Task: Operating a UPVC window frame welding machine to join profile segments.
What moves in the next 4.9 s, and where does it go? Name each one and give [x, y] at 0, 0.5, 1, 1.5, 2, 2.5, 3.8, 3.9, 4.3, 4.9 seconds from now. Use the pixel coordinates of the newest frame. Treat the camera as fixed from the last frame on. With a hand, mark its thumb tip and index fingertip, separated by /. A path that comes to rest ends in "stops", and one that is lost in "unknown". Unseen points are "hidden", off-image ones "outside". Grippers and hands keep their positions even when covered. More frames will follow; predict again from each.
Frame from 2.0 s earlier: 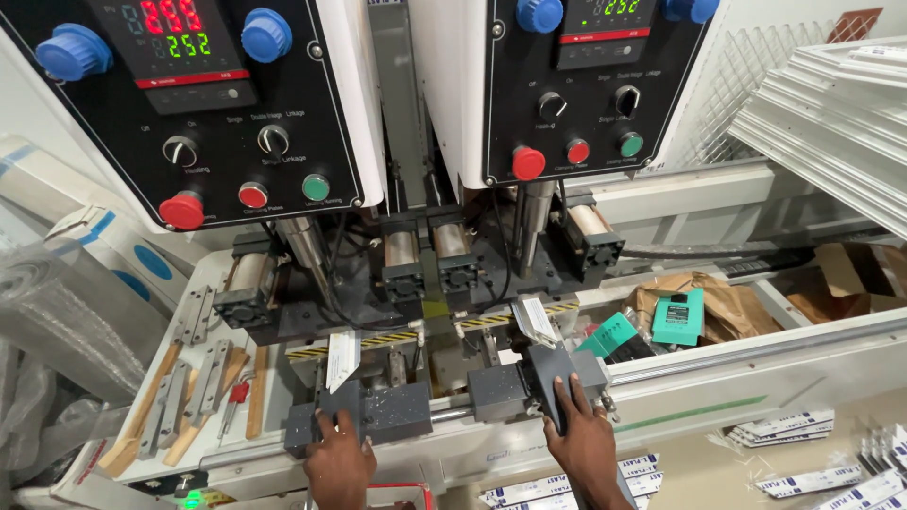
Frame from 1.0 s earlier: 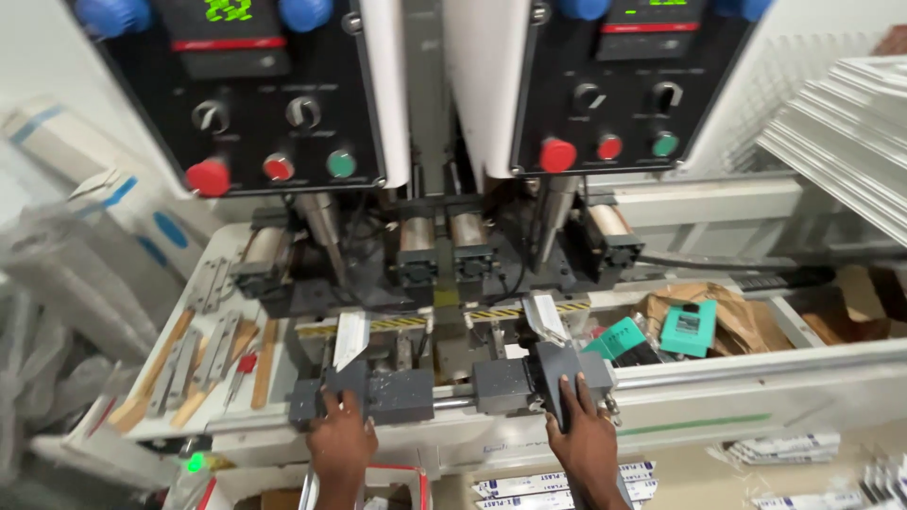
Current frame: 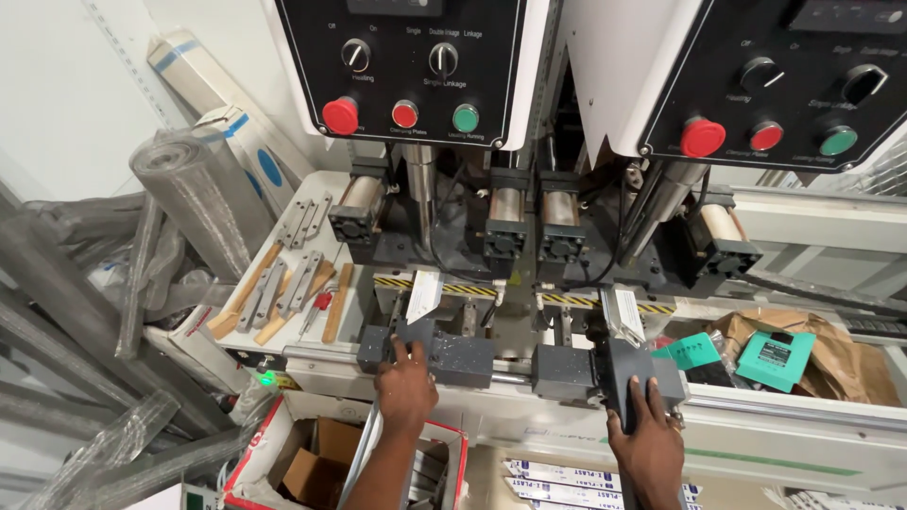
straight white UPVC profile segment: [363, 448] [366, 425] [370, 420] [364, 423] [366, 413] [365, 415] [363, 417] [363, 417] [365, 411] [368, 405]
left hand: [428, 379]/[410, 347] [432, 378]/[417, 319] [435, 370]/[425, 314] [438, 369]/[438, 326] [437, 364]/[439, 310] [435, 364]/[432, 306] [434, 359]/[417, 320] [434, 359]/[419, 321] [435, 361]/[416, 324] [433, 359]/[420, 317]

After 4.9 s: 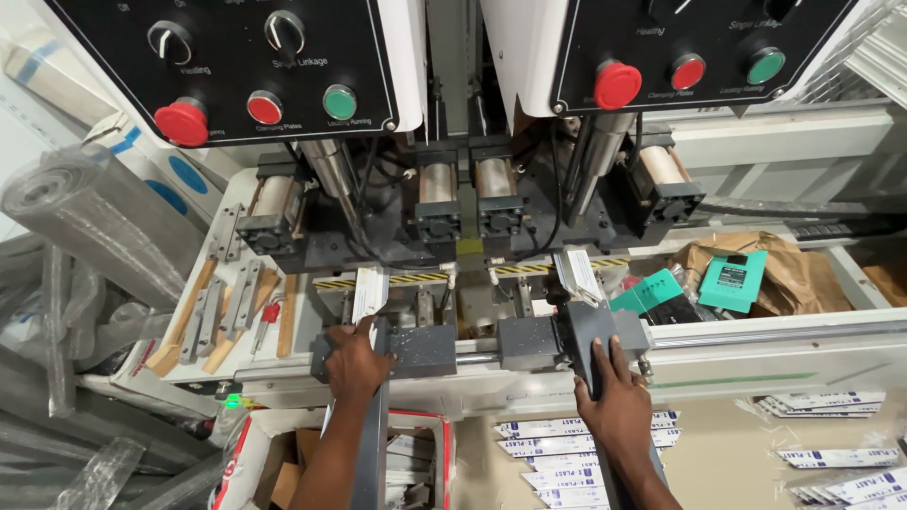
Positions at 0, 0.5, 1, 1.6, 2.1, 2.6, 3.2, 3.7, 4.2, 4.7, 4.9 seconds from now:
straight white UPVC profile segment: [329, 421] [329, 420] [330, 419] [330, 418] [331, 417] [330, 417] [329, 415] [330, 415] [327, 428] [318, 467] [318, 476]
left hand: [391, 358]/[369, 316] [392, 358]/[367, 319] [389, 358]/[368, 317] [390, 358]/[368, 317] [391, 358]/[367, 316] [392, 360]/[368, 318] [391, 357]/[367, 316] [390, 357]/[368, 315] [392, 360]/[369, 319] [375, 349]/[360, 339] [372, 368]/[359, 359]
right hand: [579, 383]/[597, 340] [577, 382]/[596, 340] [577, 382]/[596, 341] [578, 383]/[597, 340] [579, 383]/[597, 340] [578, 382]/[598, 341] [649, 368]/[674, 353] [639, 367]/[658, 350] [614, 365]/[613, 370] [608, 364]/[613, 370] [607, 359]/[613, 363]

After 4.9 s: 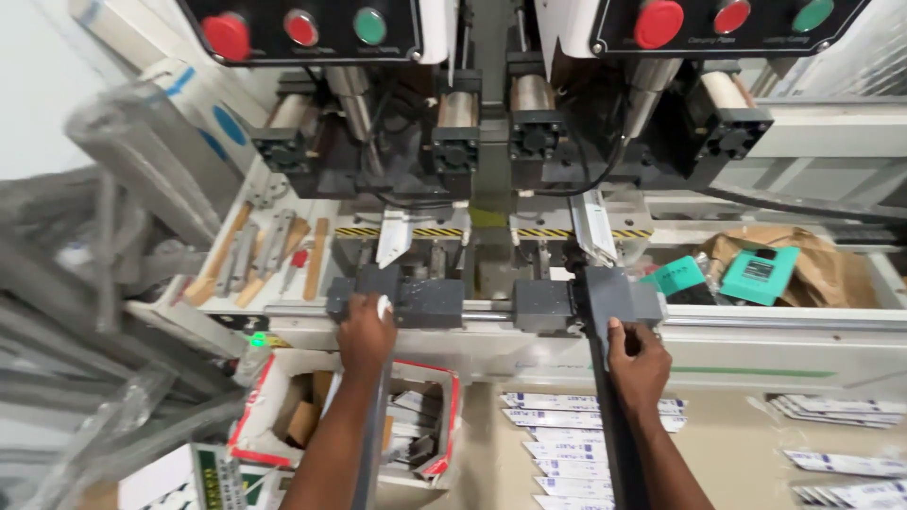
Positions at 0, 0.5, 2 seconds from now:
straight white UPVC profile segment: [330, 399] [335, 429] [470, 444]
left hand: [387, 309]/[376, 300] [378, 305]/[369, 297] [430, 352]/[434, 349]
right hand: [615, 320]/[621, 326] [605, 324]/[612, 324] [635, 477]/[636, 467]

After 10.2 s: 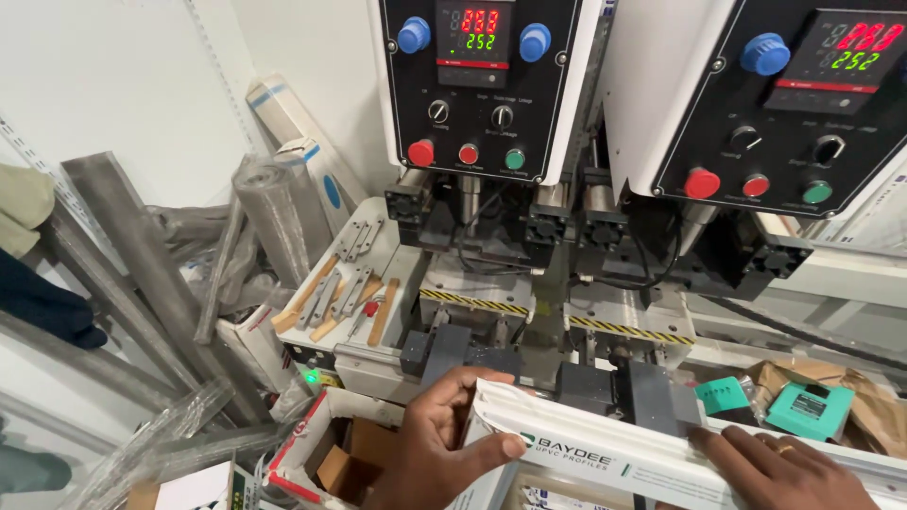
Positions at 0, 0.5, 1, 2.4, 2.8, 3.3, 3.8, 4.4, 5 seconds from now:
white U-shaped welded UPVC frame: [638, 460] [635, 507] outside [794, 428] outside outside outside outside outside
left hand: [514, 436]/[508, 383] [492, 414]/[482, 413] [520, 492]/[520, 453] [590, 489]/[500, 323] outside outside outside outside outside
right hand: [731, 479]/[708, 438] outside/[709, 471] outside/[726, 491] outside/[883, 467] outside outside outside outside outside

